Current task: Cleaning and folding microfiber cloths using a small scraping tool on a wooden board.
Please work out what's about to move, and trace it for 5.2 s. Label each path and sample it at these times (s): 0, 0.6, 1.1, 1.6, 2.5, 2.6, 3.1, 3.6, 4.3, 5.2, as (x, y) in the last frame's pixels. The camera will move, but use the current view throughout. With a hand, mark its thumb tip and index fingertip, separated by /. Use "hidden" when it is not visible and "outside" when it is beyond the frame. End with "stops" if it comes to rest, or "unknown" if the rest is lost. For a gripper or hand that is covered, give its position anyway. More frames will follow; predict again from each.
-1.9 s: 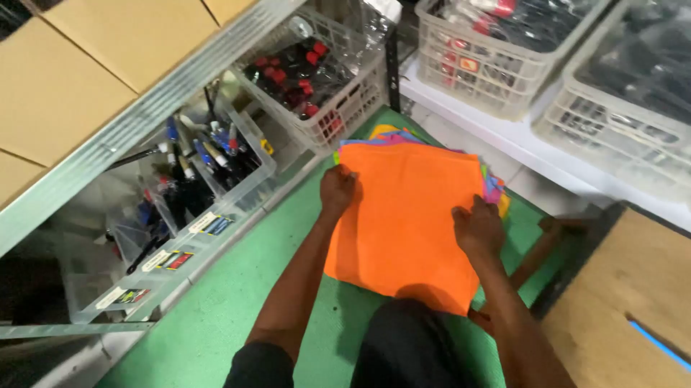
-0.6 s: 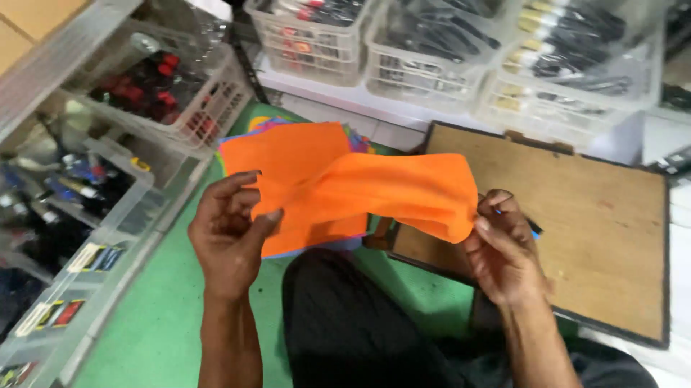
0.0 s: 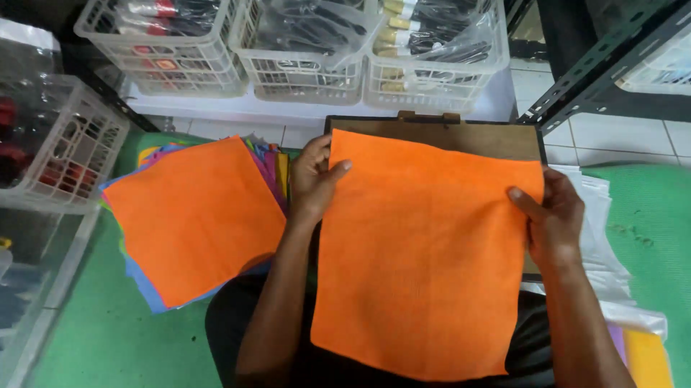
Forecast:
orange microfiber cloth: (423, 257) (428, 214) (414, 254) (417, 235) (437, 248) (438, 248) (447, 256) (447, 250) (440, 222) (443, 223)
small blue brush: hidden hidden hidden hidden hidden hidden (389, 202) (536, 167) (542, 151) (444, 216)
left hand: (349, 161)/(335, 136) (346, 158)/(346, 151) (428, 215)/(425, 203) (310, 179)/(306, 186) (365, 200)/(351, 207) (367, 216)/(348, 214) (385, 259)/(390, 255) (365, 201)/(346, 200) (361, 163)/(358, 144) (412, 222)/(415, 217)
right hand: (513, 189)/(533, 174) (500, 158)/(514, 147) (441, 227)/(452, 201) (553, 262)/(553, 253) (477, 174)/(475, 159) (428, 175)/(427, 165) (400, 202)/(399, 192) (507, 182)/(524, 171) (534, 144)/(522, 163) (460, 205)/(502, 186)

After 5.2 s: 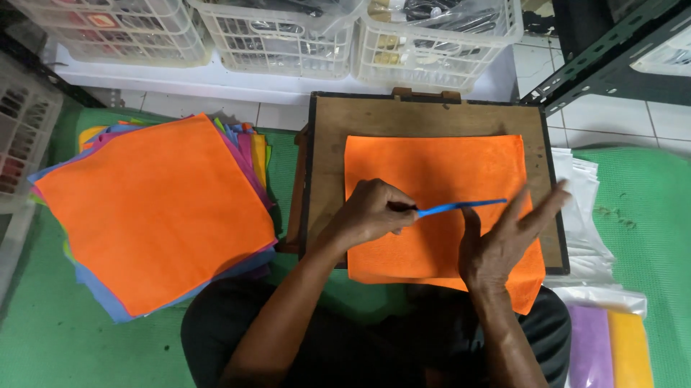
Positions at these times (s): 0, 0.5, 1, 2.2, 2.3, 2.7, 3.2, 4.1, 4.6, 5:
small blue brush: (448, 207) (405, 180) (521, 170) (506, 184) (404, 195) (541, 198) (552, 225) (487, 161) (521, 134) (528, 104)
left hand: (417, 216)/(418, 210) (371, 167)/(368, 143) (361, 172)/(358, 141) (367, 173)/(358, 140) (367, 172)/(357, 140) (368, 172)/(358, 139) (367, 171)/(357, 138) (364, 172)/(357, 139) (360, 152)/(354, 138) (360, 121)/(362, 124)
right hand: (470, 198)/(526, 180) (415, 209)/(409, 186) (522, 193)/(526, 164) (494, 216)/(495, 214) (424, 232)/(418, 224) (543, 225)/(536, 193) (553, 253)/(548, 248) (493, 192)/(491, 178) (513, 155)/(526, 155) (532, 123)/(539, 128)

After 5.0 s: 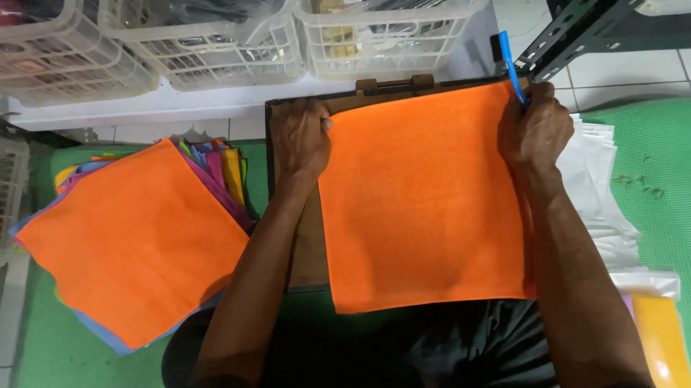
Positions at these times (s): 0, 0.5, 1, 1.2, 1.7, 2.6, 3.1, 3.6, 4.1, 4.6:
orange microfiber cloth: (423, 202) (428, 207) (428, 207) (428, 207) (426, 197) (422, 181) stops
small blue brush: (513, 72) (356, 209) (441, 207) (449, 212) (517, 124) (378, 206) (472, 202) (504, 244) (472, 266) (449, 247)
left hand: (323, 120)/(325, 124) (350, 212)/(340, 178) (345, 208)/(341, 171) (344, 208)/(340, 170) (333, 133)/(328, 108) (363, 213)/(354, 175) (360, 218)/(352, 176) (359, 218)/(351, 177) (369, 236)/(356, 191) (321, 199)/(337, 169)
right hand: (520, 94)/(529, 98) (379, 244)/(362, 214) (457, 245)/(442, 225) (469, 250)/(466, 223) (509, 145)/(522, 133) (395, 242)/(385, 219) (480, 241)/(475, 219) (504, 289)/(503, 261) (480, 301)/(480, 270) (466, 280)/(463, 251)

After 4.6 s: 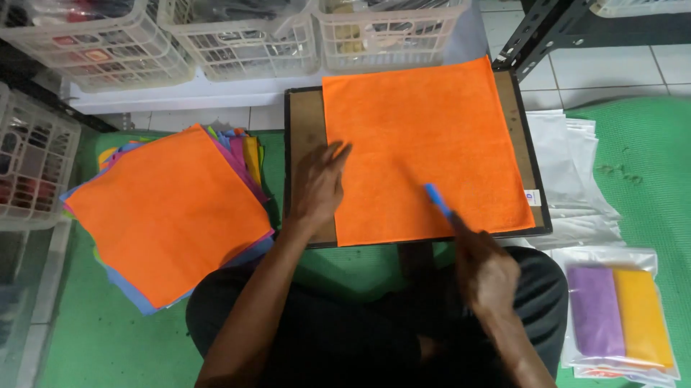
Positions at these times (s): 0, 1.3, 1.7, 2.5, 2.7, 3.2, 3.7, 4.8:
orange microfiber cloth: (423, 151) (422, 156) (441, 165) (427, 195) (421, 176) stops
small blue brush: (445, 210) (513, 219) (572, 202) (528, 68) (498, 65) (368, 138) (452, 126) (420, 162)
left hand: (334, 169)/(349, 142) (341, 243)/(355, 233) (340, 233)/(348, 224) (325, 112)/(329, 109) (325, 108)/(330, 107) (347, 150)/(341, 120) (330, 148)/(326, 119) (328, 146)/(326, 118)
right hand: (459, 239)/(457, 213) (519, 235)/(515, 223) (565, 221)/(560, 212) (526, 95)/(526, 108) (497, 82)/(499, 88) (378, 163)/(375, 152) (457, 150)/(446, 149) (439, 192)/(433, 195)

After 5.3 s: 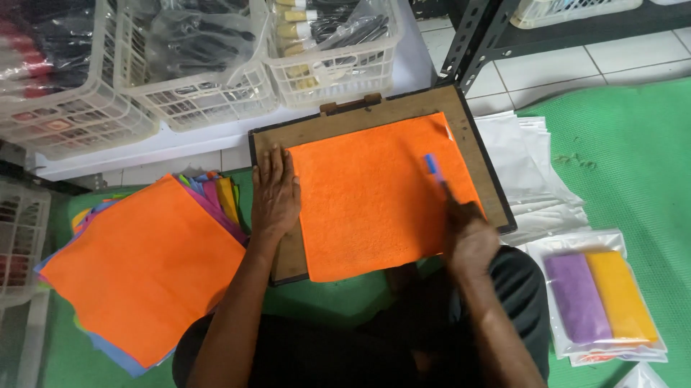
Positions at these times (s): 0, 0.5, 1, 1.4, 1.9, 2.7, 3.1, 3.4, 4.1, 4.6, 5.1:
orange microfiber cloth: (383, 196) (389, 200) (386, 194) (385, 187) (385, 187) (385, 187) (385, 187) (391, 187) (386, 175) stops
small blue brush: (442, 181) (506, 169) (446, 108) (351, 170) (398, 169) (498, 189) (496, 211) (460, 140) (418, 130) (480, 185) (502, 215)
left hand: (296, 179)/(290, 151) (307, 171)/(303, 154) (299, 133)/(294, 135) (332, 180)/(319, 154) (325, 182)/(318, 154) (328, 181)/(318, 152) (326, 181)/(319, 154) (308, 139)/(302, 121) (325, 166)/(320, 138) (337, 208)/(330, 176) (337, 206)/(329, 175)
right hand: (467, 200)/(442, 207) (510, 191)/(522, 173) (455, 128)/(460, 131) (370, 197)/(363, 181) (420, 196)/(408, 190) (503, 215)/(503, 197) (505, 241)/(503, 218) (464, 161)/(475, 155) (433, 160)/(433, 152) (486, 217)/(485, 204) (508, 246)/(509, 223)

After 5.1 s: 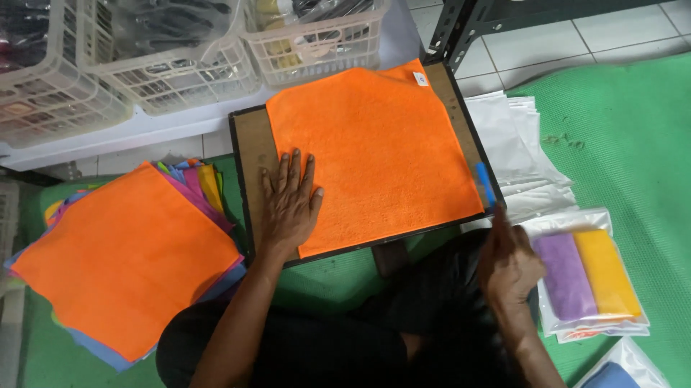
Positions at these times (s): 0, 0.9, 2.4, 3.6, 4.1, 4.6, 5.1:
orange microfiber cloth: (373, 160) (373, 160) (373, 160) (367, 156) (369, 158) (360, 193) (356, 173)
small blue brush: (490, 194) (536, 214) (481, 136) (467, 148) stops
left hand: (322, 189)/(313, 157) (323, 188)/(312, 155) (301, 249)/(307, 239) (289, 246)/(296, 253) (291, 246)/(299, 247) (264, 282)/(279, 272) (252, 173)/(261, 166)
right hand: (496, 226)/(497, 202) (550, 243)/(551, 223) (495, 156)/(499, 157) (477, 216)/(470, 209) (473, 212)/(469, 205) (500, 234)/(485, 240) (457, 134)/(446, 132)

